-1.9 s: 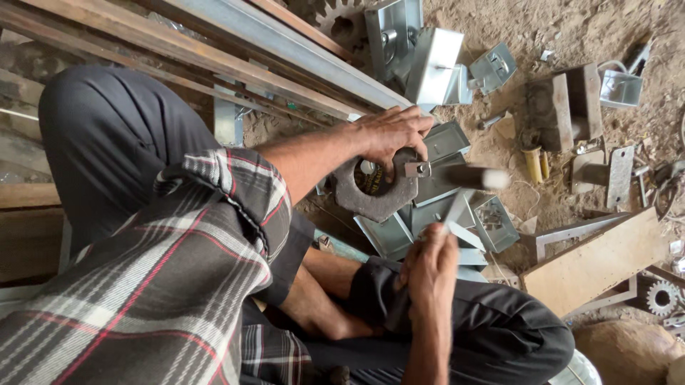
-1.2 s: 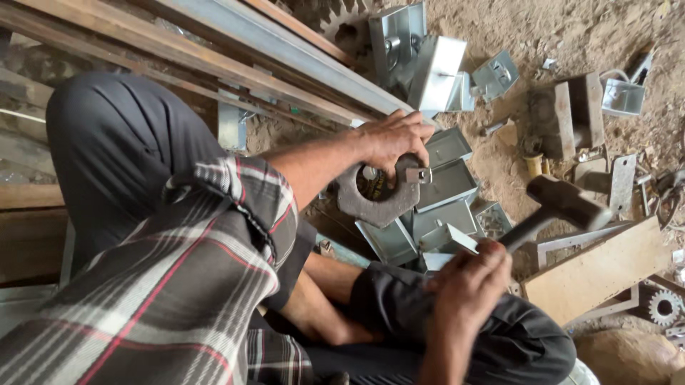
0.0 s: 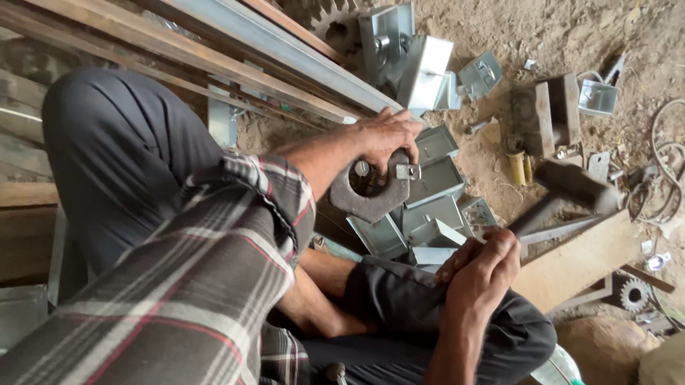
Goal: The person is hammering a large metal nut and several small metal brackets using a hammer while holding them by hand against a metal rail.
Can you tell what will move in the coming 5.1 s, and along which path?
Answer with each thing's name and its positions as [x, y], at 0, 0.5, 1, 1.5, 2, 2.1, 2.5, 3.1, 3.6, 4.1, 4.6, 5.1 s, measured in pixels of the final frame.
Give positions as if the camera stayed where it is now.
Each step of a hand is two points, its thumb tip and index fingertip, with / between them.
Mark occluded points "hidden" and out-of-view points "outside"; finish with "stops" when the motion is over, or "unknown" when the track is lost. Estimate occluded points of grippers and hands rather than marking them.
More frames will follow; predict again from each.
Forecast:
steel hammer: [534, 216] [525, 232] [479, 212] [495, 262] [488, 252] [486, 251] [479, 252] [404, 232] [375, 232] [384, 248] stops
small metal bracket: [408, 171] [410, 172] [409, 173] [405, 181] [393, 140] [384, 161] stops
left hand: [381, 188]/[411, 168] [382, 189]/[411, 168] [381, 188]/[413, 167] [385, 188]/[405, 167] [396, 149]/[390, 130] [381, 164]/[380, 143] [383, 171]/[392, 140] [334, 132]/[343, 117] [318, 125]/[326, 119] [326, 113]/[328, 83] [318, 92]/[313, 78] [300, 81]/[294, 70]
right hand: [496, 236]/[473, 233] [487, 245]/[463, 241] [452, 227]/[432, 234] [494, 271]/[471, 271] [493, 276]/[470, 277] [491, 279]/[469, 279] [487, 277]/[463, 276] [398, 290]/[414, 260] [365, 281]/[382, 257] [275, 366]/[278, 354] outside/[268, 359] [284, 360]/[285, 349]

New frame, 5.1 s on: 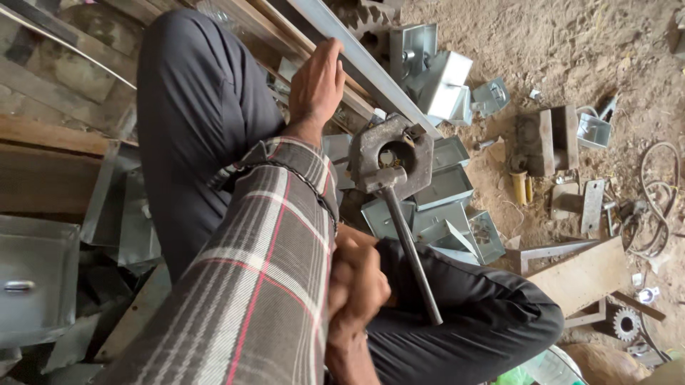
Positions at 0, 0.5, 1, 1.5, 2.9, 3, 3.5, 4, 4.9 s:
steel hammer: [401, 227] [401, 227] [401, 227] [401, 227] [401, 227] [401, 227] [401, 227] [401, 227] [461, 201]
small metal bracket: [414, 133] [414, 133] [414, 133] [414, 133] [397, 111] [395, 113] [395, 118] hidden hidden
steel bolt-like punch: [356, 357] [356, 357] [356, 357] [358, 347] [418, 108] [417, 113] [415, 114] [416, 120] [419, 121]
left hand: [341, 62]/[337, 51] [332, 61]/[328, 55] [305, 46]/[309, 51] [353, 111]/[351, 117] [364, 122]/[375, 120] [363, 131]/[381, 121] [362, 144]/[391, 132] [416, 131]/[419, 117] [418, 137]/[418, 124]
right hand: [341, 254]/[334, 258] [345, 233]/[341, 247] [316, 321]/[323, 313] [335, 338]/[353, 308] [427, 104]/[437, 106] [425, 110]/[436, 109] [416, 114]/[432, 107] [413, 124]/[437, 102] [443, 184]/[445, 176]

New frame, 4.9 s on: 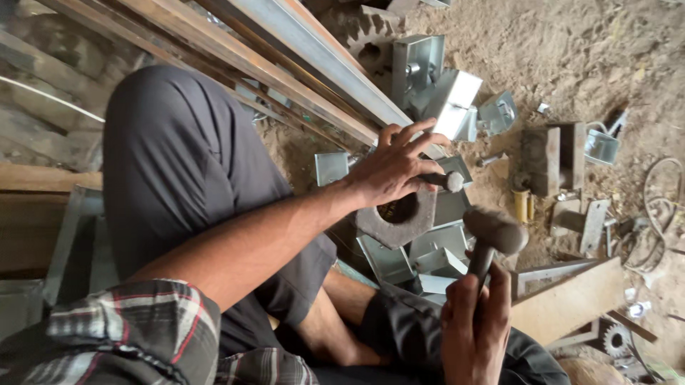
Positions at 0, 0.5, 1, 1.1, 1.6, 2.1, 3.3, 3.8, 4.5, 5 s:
steel hammer: [478, 271] [520, 261] [494, 243] [561, 280] [478, 244] [448, 233] [468, 231] [463, 222] [552, 286] [506, 242]
right hand: [466, 277]/[468, 260] [512, 265]/[488, 265] [495, 260]/[469, 263] [564, 292]/[523, 274] [482, 246]/[455, 257] [460, 241]/[437, 254] [469, 230]/[453, 252] [456, 235]/[448, 243] [546, 293]/[507, 290] [512, 265]/[482, 271]

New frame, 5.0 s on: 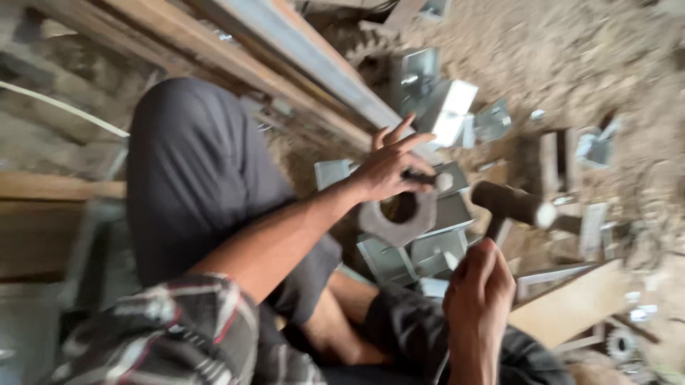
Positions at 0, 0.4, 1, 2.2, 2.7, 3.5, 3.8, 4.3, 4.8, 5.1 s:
steel hammer: [492, 241] [445, 228] [450, 237] [448, 262] [440, 263] [433, 266] [445, 268] [436, 263] stops
steel bolt-like punch: [429, 180] [421, 176] [413, 190] [431, 190] stops
left hand: [423, 202]/[421, 184] [415, 199]/[416, 179] [418, 195]/[419, 173] [373, 201]/[363, 151] [334, 265]/[391, 236] [337, 257]/[380, 229] [334, 264]/[387, 232] [338, 261]/[397, 233] [338, 255]/[400, 234] [337, 255]/[400, 233]
right hand: [497, 260]/[471, 268] [450, 232]/[433, 246] [439, 241]/[435, 247] [436, 246]/[433, 246] [426, 255]/[429, 251] [420, 260]/[424, 251] [430, 267]/[433, 253] [427, 264]/[419, 253] [426, 256]/[417, 258] [422, 257]/[414, 260]

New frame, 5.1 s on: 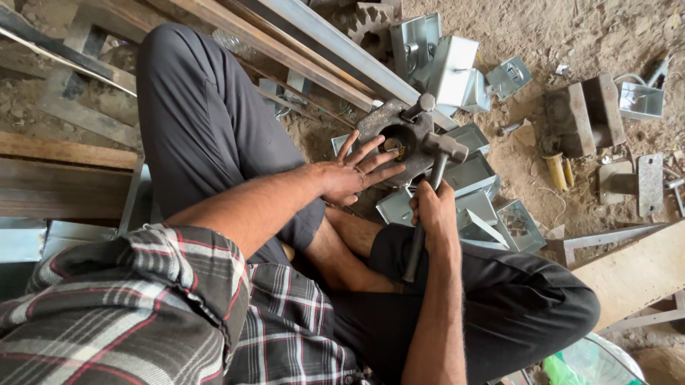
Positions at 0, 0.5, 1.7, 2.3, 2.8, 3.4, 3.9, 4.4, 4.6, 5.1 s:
steel hammer: [433, 186] [441, 163] [444, 144] [486, 133] [452, 130] [622, 201] [437, 135] [567, 121] [602, 167] [454, 177]
right hand: [423, 185]/[416, 190] [435, 158]/[428, 176] [436, 143]/[438, 162] [446, 134]/[453, 137] [443, 136]/[442, 151] [495, 145]/[492, 158] [428, 137]/[437, 144] [508, 151]/[524, 147] [469, 152]/[474, 157] [463, 172]/[439, 184]

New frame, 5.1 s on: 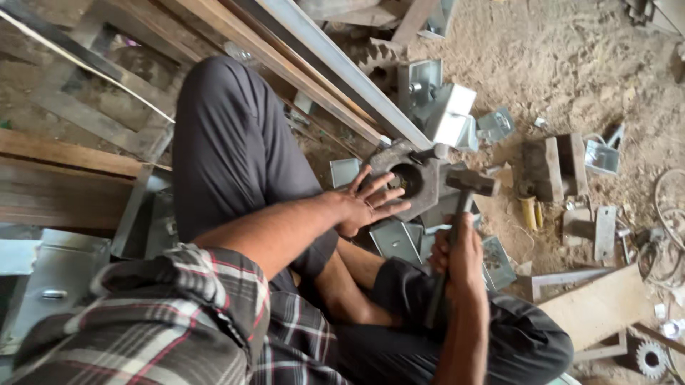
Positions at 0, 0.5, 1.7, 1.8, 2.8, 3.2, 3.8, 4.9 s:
steel hammer: [459, 218] [444, 219] [437, 223] [436, 223] [431, 221] [431, 219] [531, 209] [501, 195]
left hand: [349, 225]/[408, 205] [377, 220]/[411, 177] [381, 209]/[391, 155] [381, 208]/[390, 154] [380, 207]/[388, 154] [379, 206]/[387, 152] [379, 210]/[387, 159] [381, 210]/[387, 159]
right hand: [468, 215]/[444, 223] [441, 211]/[431, 226] [431, 218]/[418, 223] [428, 218]/[419, 222] [420, 216]/[416, 226] [428, 217]/[418, 219] [514, 221]/[535, 210] [445, 193]/[452, 199]

